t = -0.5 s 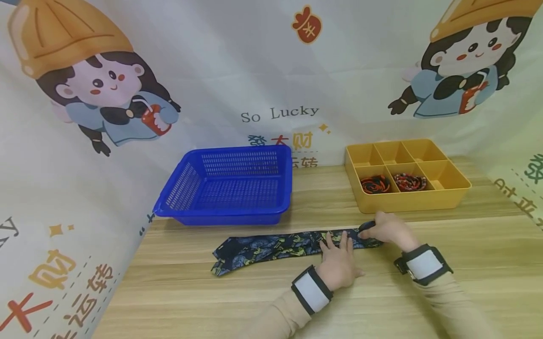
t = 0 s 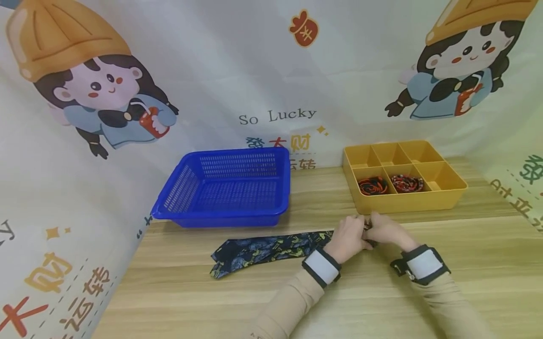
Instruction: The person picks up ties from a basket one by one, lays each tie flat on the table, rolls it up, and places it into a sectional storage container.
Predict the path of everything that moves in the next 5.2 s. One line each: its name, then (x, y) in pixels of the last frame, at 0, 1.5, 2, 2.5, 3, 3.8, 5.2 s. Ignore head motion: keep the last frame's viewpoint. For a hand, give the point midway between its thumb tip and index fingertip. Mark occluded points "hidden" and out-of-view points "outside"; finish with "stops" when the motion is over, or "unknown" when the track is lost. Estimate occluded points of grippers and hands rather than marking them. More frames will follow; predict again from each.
dark blue floral tie: (290, 247) (298, 243) (291, 248) (292, 247) (309, 246) (309, 250) (338, 244)
left hand: (354, 232) (330, 244) (326, 242) (332, 234) (282, 247) (292, 239) (325, 238)

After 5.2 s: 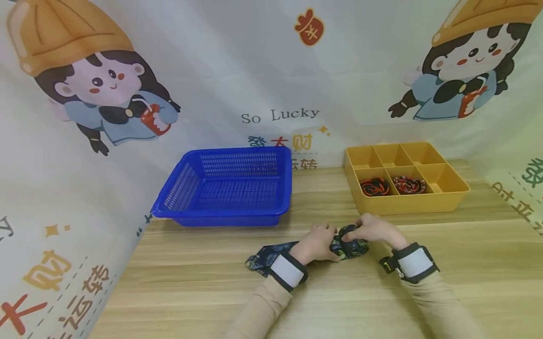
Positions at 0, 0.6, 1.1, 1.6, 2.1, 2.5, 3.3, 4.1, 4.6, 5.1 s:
dark blue floral tie: (339, 245) (342, 241) (343, 241) (343, 239) (330, 243) (329, 244) (321, 240) (321, 231) (326, 227) (327, 227)
left hand: (327, 239) (329, 238) (329, 236) (329, 234) (301, 238) (291, 238) (304, 231) (306, 224) (313, 224) (311, 225)
right hand: (335, 235) (331, 238) (330, 238) (332, 229) (330, 226) (334, 226) (325, 228) (319, 221) (323, 224) (323, 224)

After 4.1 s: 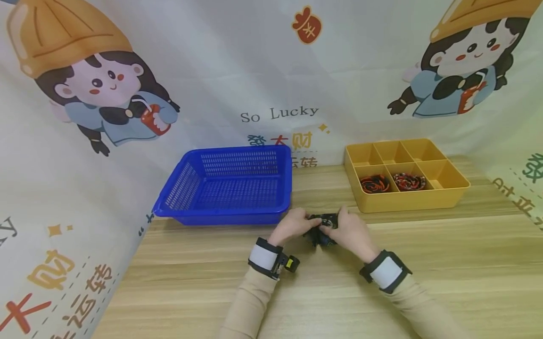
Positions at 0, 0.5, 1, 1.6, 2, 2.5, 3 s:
left hand: (306, 222) (313, 222) (311, 223) (319, 228) (315, 224) (320, 228) unknown

